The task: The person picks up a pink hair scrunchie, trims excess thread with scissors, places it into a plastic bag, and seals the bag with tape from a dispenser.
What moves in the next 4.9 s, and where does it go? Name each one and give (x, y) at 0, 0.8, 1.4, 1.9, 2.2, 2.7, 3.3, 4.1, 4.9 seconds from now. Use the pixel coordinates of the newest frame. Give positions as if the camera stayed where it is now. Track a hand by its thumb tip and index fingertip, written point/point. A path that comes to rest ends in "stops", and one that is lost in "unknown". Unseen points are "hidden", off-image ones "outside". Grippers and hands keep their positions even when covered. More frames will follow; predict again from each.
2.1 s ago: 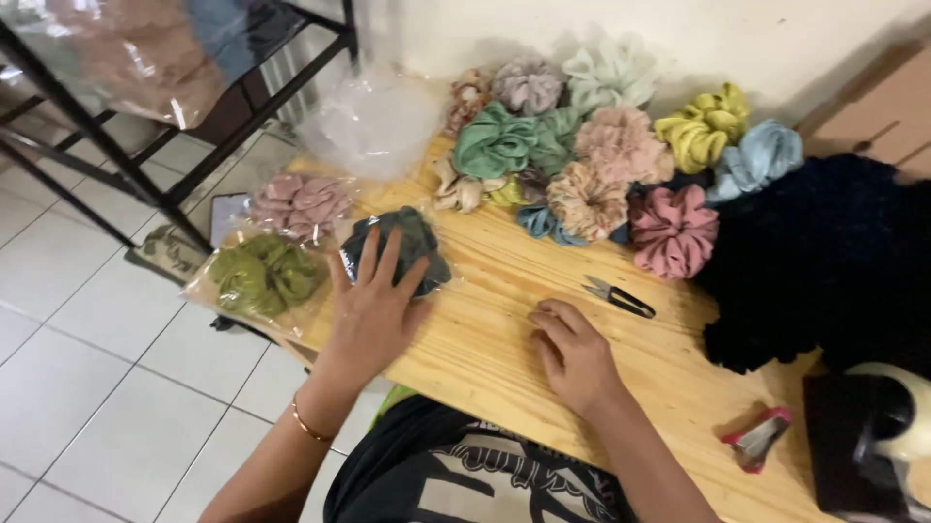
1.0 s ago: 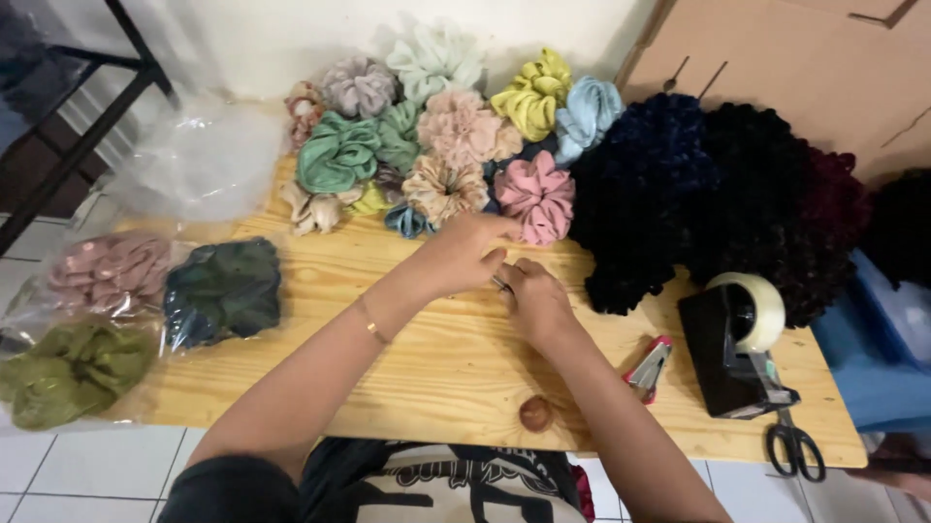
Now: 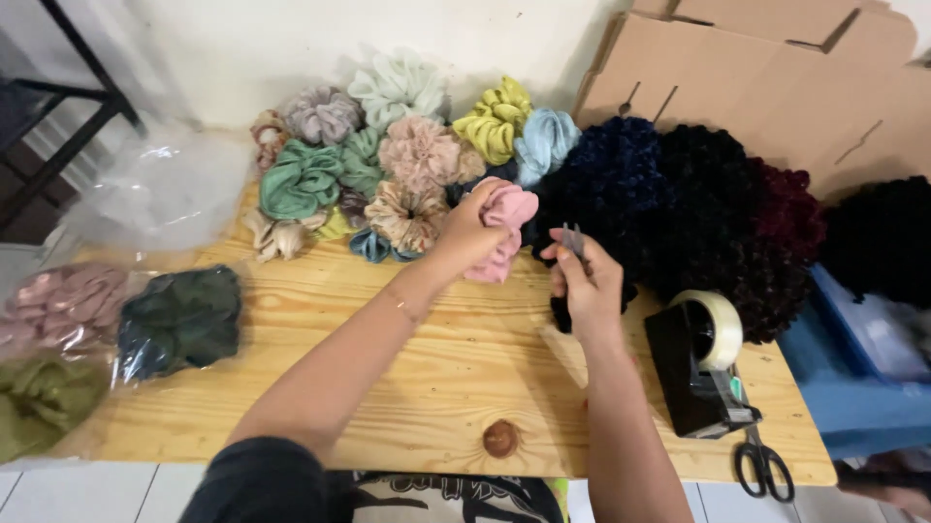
pink fabric scrunchie: (500, 227) (444, 299) (439, 292) (433, 270) (435, 280) (432, 270) (438, 278) stops
small black thread snips: (576, 247) (505, 292) (458, 308) (450, 310) (462, 310) (483, 311) (479, 314) (487, 312) (492, 305)
left hand: (509, 236)/(513, 187) (450, 297)/(461, 244) (450, 303)/(459, 249) (454, 309)/(456, 257) (457, 315)/(460, 275) (439, 306)/(453, 267) (448, 312)/(462, 270) (449, 306)/(442, 250) (456, 296)/(452, 271)
right hand: (560, 251)/(552, 235) (483, 282)/(473, 261) (467, 303)/(447, 291) (455, 312)/(435, 291) (494, 288)/(473, 269) (473, 310)/(451, 291) (458, 310)/(443, 293) (464, 308)/(453, 294) (472, 300)/(460, 281)

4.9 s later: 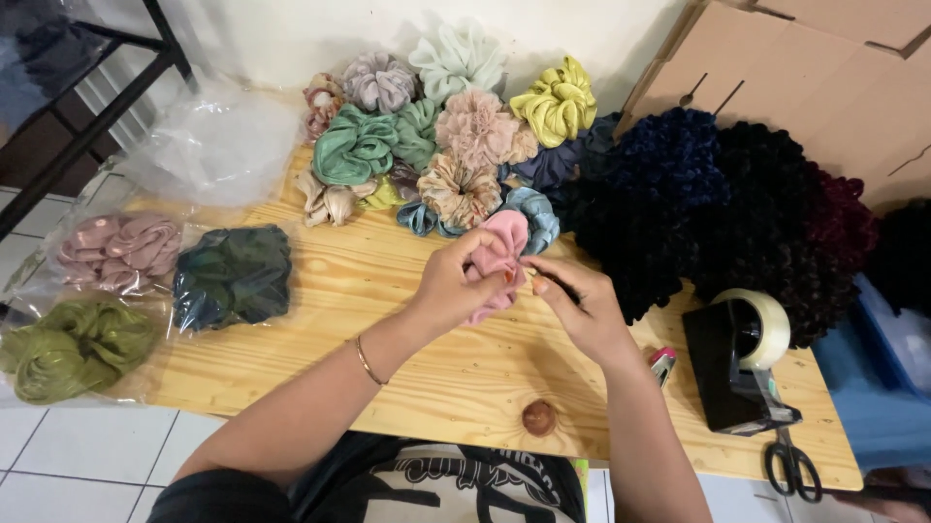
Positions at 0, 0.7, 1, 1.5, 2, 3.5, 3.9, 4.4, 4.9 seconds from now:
pink fabric scrunchie: (499, 257) (506, 267) (506, 273) (492, 286) (495, 244) (500, 269) (496, 264) (501, 272) (494, 270)
small black thread snips: (557, 285) (545, 286) (539, 289) (541, 287) (542, 284) (539, 288) (546, 285) (536, 297) (562, 284)
left hand: (514, 273)/(512, 248) (513, 296)/(514, 237) (513, 288)/(521, 236) (501, 258)/(509, 257) (502, 283)/(517, 241) (494, 266)/(498, 237) (507, 274)/(494, 226) (507, 286)/(508, 248) (499, 257)/(501, 262)
right hand: (534, 278)/(522, 258) (521, 275)/(512, 262) (514, 280)/(506, 263) (533, 273)/(519, 263) (523, 282)/(517, 263) (508, 282)/(506, 264) (524, 275)/(511, 252) (513, 279)/(503, 264) (541, 266)/(527, 249)

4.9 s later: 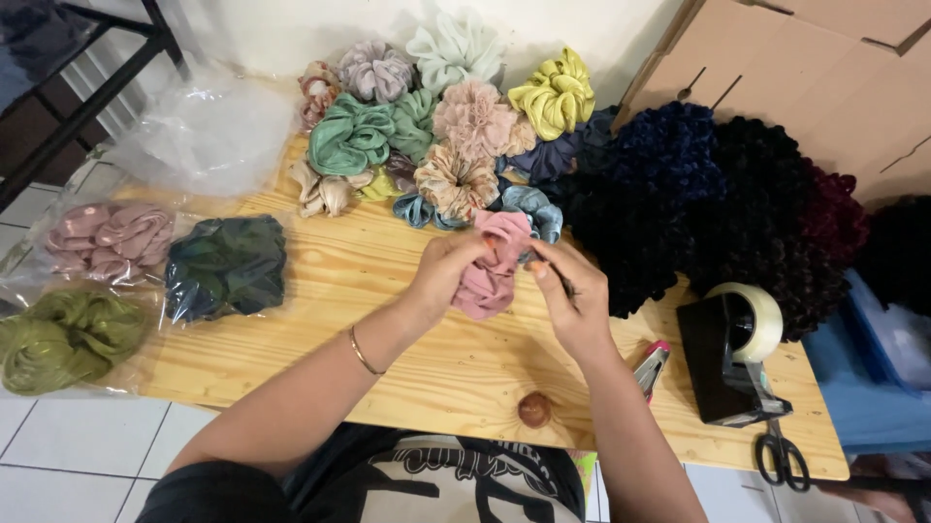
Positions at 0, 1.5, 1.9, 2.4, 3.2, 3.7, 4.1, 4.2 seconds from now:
pink fabric scrunchie: (492, 264) (510, 243) (509, 243) (507, 256) (499, 281) (499, 246) stops
small black thread snips: (560, 279) (563, 281) (560, 280) (545, 278) (538, 287) (550, 286) (549, 278) (548, 277)
left hand: (497, 251)/(498, 256) (500, 279)/(511, 277) (500, 277)/(511, 262) (501, 284)/(497, 214) (514, 259)/(522, 231) (509, 268)/(514, 236) (502, 270)/(504, 256) (499, 269)/(502, 249)
right hand: (539, 261)/(525, 243) (541, 256)/(527, 242) (540, 257)/(527, 245) (517, 267)/(519, 246) (505, 285)/(508, 274) (529, 272)/(514, 260) (533, 268)/(518, 246) (529, 268)/(516, 246)

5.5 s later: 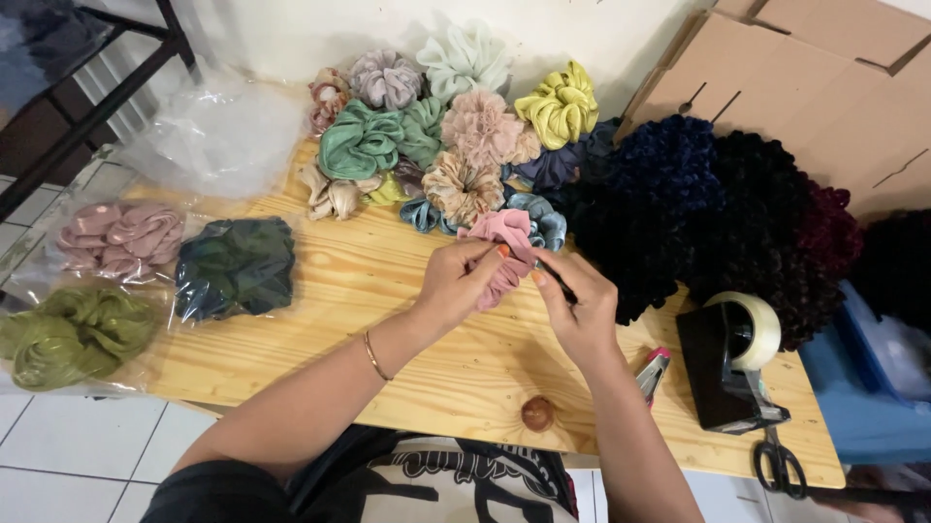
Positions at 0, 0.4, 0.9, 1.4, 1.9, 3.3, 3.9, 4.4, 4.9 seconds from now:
pink fabric scrunchie: (500, 250) (498, 243) (502, 269) (500, 264) (502, 249) (509, 270) (509, 262) (509, 250) (516, 254)
small black thread snips: (556, 279) (535, 286) (570, 279) (552, 284) (550, 280) (558, 293) (560, 293) (536, 290) (534, 285)
left hand: (502, 256)/(511, 254) (506, 274)/(515, 240) (502, 276)/(506, 220) (508, 266)/(505, 218) (511, 277)/(515, 247) (509, 277)/(503, 228) (521, 277)/(524, 246) (518, 287)/(526, 236) (521, 292)/(524, 235)
right hand: (538, 272)/(530, 254) (515, 281)/(512, 263) (552, 261)/(534, 248) (531, 273)/(519, 254) (531, 274)/(525, 255) (533, 277)/(522, 265) (536, 282)/(522, 268) (514, 283)/(513, 268) (511, 272)/(513, 254)

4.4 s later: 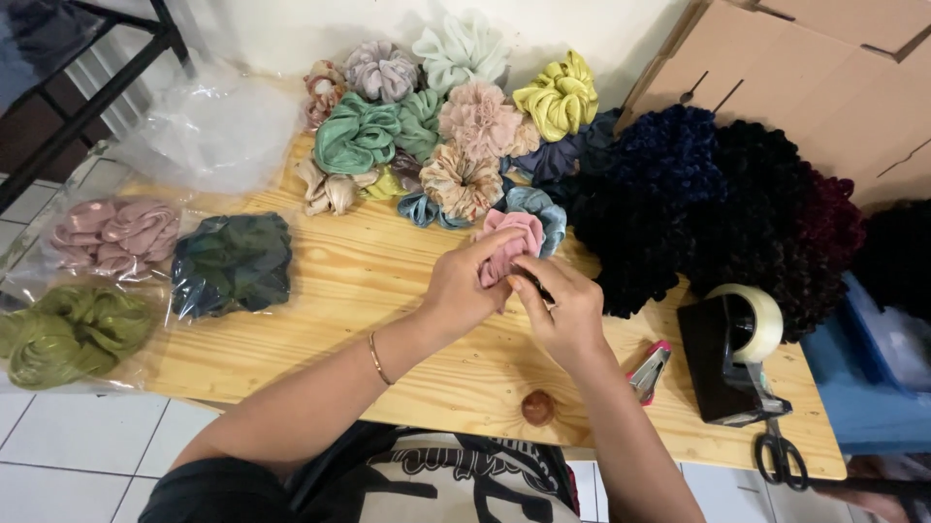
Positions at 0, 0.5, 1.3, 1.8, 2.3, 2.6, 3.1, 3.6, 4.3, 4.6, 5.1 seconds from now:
pink fabric scrunchie: (508, 244) (515, 248) (515, 255) (514, 248) (509, 264) (507, 270) (509, 258) (497, 256) (504, 253) stops
small black thread snips: (535, 285) (533, 280) (554, 271) (523, 279) (541, 278) (542, 279) (539, 280) (534, 286) (539, 285) (532, 282) (531, 282)
left hand: (517, 282)/(525, 231) (520, 286)/(523, 229) (520, 291)/(519, 233) (517, 282)/(516, 224) (519, 284)/(514, 247) (502, 259)/(510, 246) (508, 257)/(517, 247) (510, 262)/(508, 199) (506, 277)/(515, 229) (511, 281)/(519, 230) (515, 288)/(520, 238)
right hand: (513, 278)/(512, 263) (510, 267)/(512, 249) (544, 261)/(531, 251) (511, 277)/(506, 247) (509, 272)/(519, 249) (510, 270)/(520, 255) (519, 268)/(521, 261) (511, 276)/(512, 268) (518, 278)/(508, 260) (510, 276)/(508, 252) (510, 273)/(507, 254)

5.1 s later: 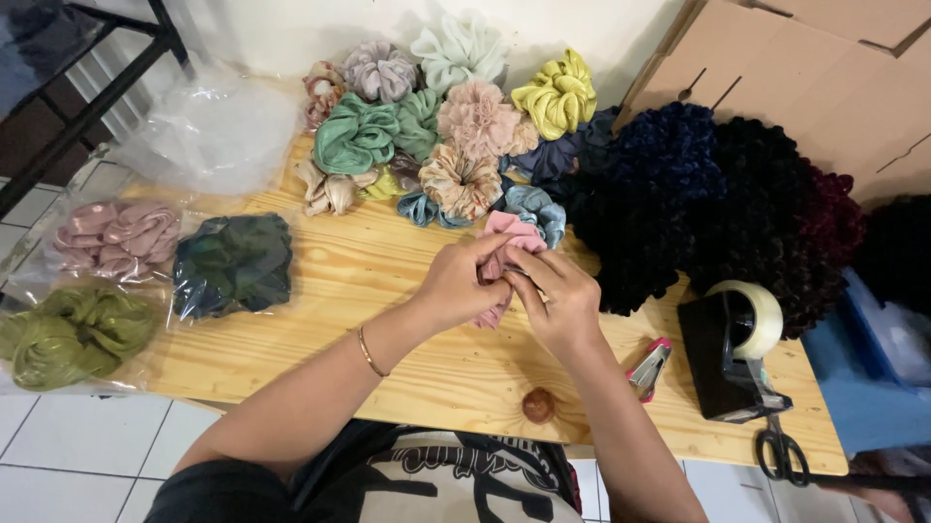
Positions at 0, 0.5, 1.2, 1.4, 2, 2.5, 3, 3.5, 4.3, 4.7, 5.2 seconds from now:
small black thread snips: (529, 280) (535, 284) (529, 273) (539, 281) (577, 268) (574, 263) (542, 281) (541, 278) stops
left hand: (514, 286)/(518, 237) (515, 284)/(522, 236) (510, 292)/(519, 243) (506, 287)/(517, 239) (509, 265)/(523, 234) (502, 258)/(509, 241) (503, 271)/(518, 229) (495, 267)/(515, 224) stops
right hand: (509, 271)/(506, 252) (512, 270)/(506, 255) (511, 264)/(512, 246) (513, 269)/(510, 254) (561, 252)/(552, 235) (560, 254)/(550, 235) (521, 275)/(515, 252) (521, 273)/(513, 247) (519, 274)/(512, 258) (521, 268)/(514, 252) (521, 268)/(518, 247)

